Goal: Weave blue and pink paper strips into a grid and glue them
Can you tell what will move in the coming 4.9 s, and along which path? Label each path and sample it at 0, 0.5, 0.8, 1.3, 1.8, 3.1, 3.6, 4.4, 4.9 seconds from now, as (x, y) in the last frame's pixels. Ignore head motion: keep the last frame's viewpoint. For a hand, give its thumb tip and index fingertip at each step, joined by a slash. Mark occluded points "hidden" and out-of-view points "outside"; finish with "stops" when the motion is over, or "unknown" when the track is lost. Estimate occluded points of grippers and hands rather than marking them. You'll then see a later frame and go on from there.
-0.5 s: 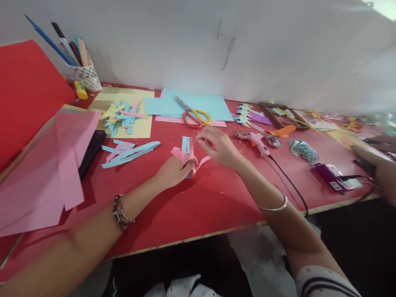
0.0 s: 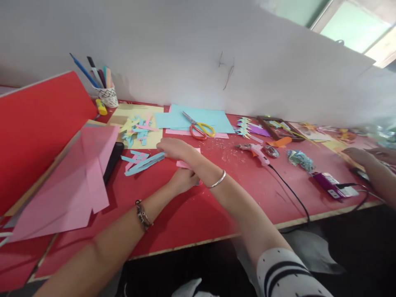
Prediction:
pink and blue woven paper strip grid: (191, 167) (197, 170) (198, 170) (199, 171) (203, 174) (204, 171) (206, 172) stops
long folded blue paper strip: (147, 163) (214, 113) (219, 167) (208, 186) (206, 196) (214, 195) stops
left hand: (198, 173)/(197, 182) (200, 168)/(200, 182) (201, 166)/(202, 177) (202, 166)/(203, 174) (203, 171)/(204, 172) (200, 180)/(207, 182) (201, 182)/(209, 188) (204, 182)/(207, 177) (207, 175)/(203, 178)
right hand: (167, 154)/(163, 155) (205, 124)/(207, 132) (216, 169)/(212, 173) (212, 189)/(205, 190) (209, 192)/(203, 195) (222, 180)/(217, 175) (224, 176)/(220, 176) (223, 172)/(223, 177) (219, 169)/(216, 168)

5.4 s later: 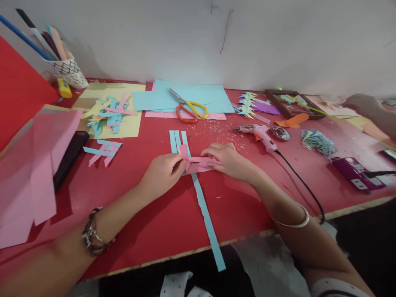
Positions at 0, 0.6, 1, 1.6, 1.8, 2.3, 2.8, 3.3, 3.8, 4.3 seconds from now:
long folded blue paper strip: (199, 193) (199, 193) (199, 193) (199, 193) (199, 193) (199, 193) (185, 197) (184, 191) (206, 165) (196, 159)
left hand: (184, 161)/(182, 172) (186, 161)/(179, 174) (188, 164)/(193, 166) (185, 161)/(192, 163) (193, 170)/(194, 167) (188, 160)/(181, 174) (184, 159)/(178, 172) (184, 160)/(180, 172) (184, 159)/(177, 173) (185, 160)/(182, 173)
right hand: (205, 163)/(203, 161) (207, 150)/(203, 155) (195, 152)/(192, 155) (204, 167)/(206, 163) (194, 168)/(194, 164) (204, 188)/(187, 170) (189, 190)/(180, 181) (192, 184)/(184, 188) (200, 172)/(198, 176) (207, 154)/(206, 131)

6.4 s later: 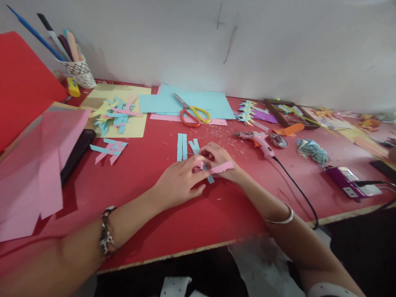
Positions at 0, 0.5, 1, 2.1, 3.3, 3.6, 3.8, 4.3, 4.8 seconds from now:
pink and blue woven paper strip grid: (196, 166) (196, 163) (196, 164) (199, 165) (196, 170) (195, 170) (194, 167) (198, 171) (201, 173)
long folded blue paper strip: (204, 163) (203, 157) (205, 161) (207, 161) (197, 174) (197, 167) (193, 165) (201, 169) (200, 173)
left hand: (202, 184)/(208, 175) (209, 199)/(213, 182) (207, 205)/(212, 186) (208, 207)/(213, 187) (193, 174)/(192, 161) (198, 187)/(194, 161) (195, 183)/(191, 158) (193, 184)/(199, 164) (193, 186)/(199, 168)
right hand: (201, 159)/(200, 159) (214, 156)/(207, 152) (216, 152)/(202, 154) (203, 151)/(195, 141) (199, 150)/(197, 151) (202, 150)/(197, 149) (201, 147)/(198, 146) (209, 163)/(205, 160) (205, 169)/(203, 172)

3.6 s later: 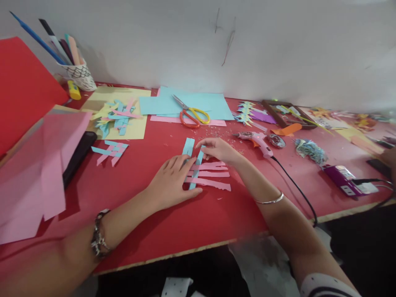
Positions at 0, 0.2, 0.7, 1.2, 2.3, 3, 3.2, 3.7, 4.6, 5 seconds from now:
pink and blue woven paper strip grid: (196, 170) (194, 168) (199, 171) (201, 173) (196, 174) (197, 179) stops
long folded blue paper strip: (197, 167) (193, 165) (201, 169) (200, 174) (194, 179) (193, 181) (195, 181) (197, 179) stops
left hand: (199, 187)/(194, 161) (196, 183)/(191, 159) (194, 185)/(199, 165) (194, 186)/(199, 168) (186, 183)/(191, 167) (187, 185)/(192, 176) (187, 186)/(192, 177) (186, 185)/(192, 178) (188, 185)/(196, 179) (189, 185)/(195, 178)
right hand: (202, 151)/(197, 150) (201, 148)/(198, 146) (209, 164)/(205, 161) (205, 170)/(203, 173) (202, 171)/(202, 174) (204, 173)/(201, 177) (202, 172)/(201, 175) (206, 166)/(203, 170) (204, 161)/(201, 164) (206, 161)/(203, 162)

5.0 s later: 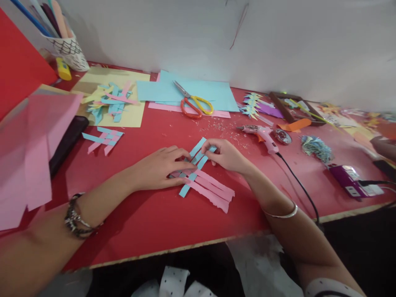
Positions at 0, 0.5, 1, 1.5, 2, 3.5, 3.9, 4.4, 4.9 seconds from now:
long folded blue paper strip: (196, 172) (198, 169) (198, 168) (198, 165) (198, 171) (201, 165) (202, 162) (204, 159) (205, 158)
right hand: (207, 154)/(203, 155) (207, 151)/(204, 153) (201, 166)/(198, 163) (201, 158)/(199, 158) (201, 160)/(197, 162) (202, 156)/(199, 157) (204, 154)/(201, 154) stops

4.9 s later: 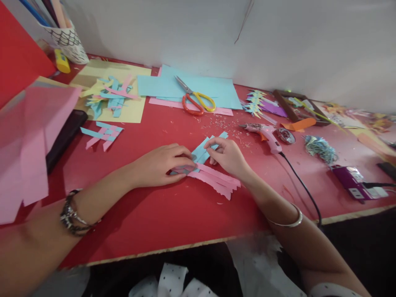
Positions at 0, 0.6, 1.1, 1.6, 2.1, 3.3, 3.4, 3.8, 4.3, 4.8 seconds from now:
pink and blue woven paper strip grid: (199, 168) (199, 171) (196, 173) (195, 161) (195, 155) (190, 149) (192, 152) (196, 160) (203, 154) (200, 157)
long folded blue paper strip: (206, 156) (206, 167) (205, 174) (208, 167) (213, 169) (206, 173) (205, 178) (207, 193) (218, 177) (215, 184)
left hand: (185, 172)/(195, 170) (186, 171)/(197, 167) (186, 171)/(197, 159) (192, 166)/(188, 136) (189, 161)/(190, 134) (187, 152)/(178, 164) (189, 153)/(179, 165) (193, 162)/(173, 168) (191, 157)/(174, 171) (191, 155)/(181, 169)
right hand: (208, 151)/(205, 150) (198, 168)/(194, 158) (196, 168)/(200, 166) (201, 153)/(207, 154) (202, 150)/(206, 158) (203, 148)/(206, 156) (203, 149)/(203, 156) (200, 149)/(204, 158) (212, 137)/(218, 149) (209, 142)/(212, 153)

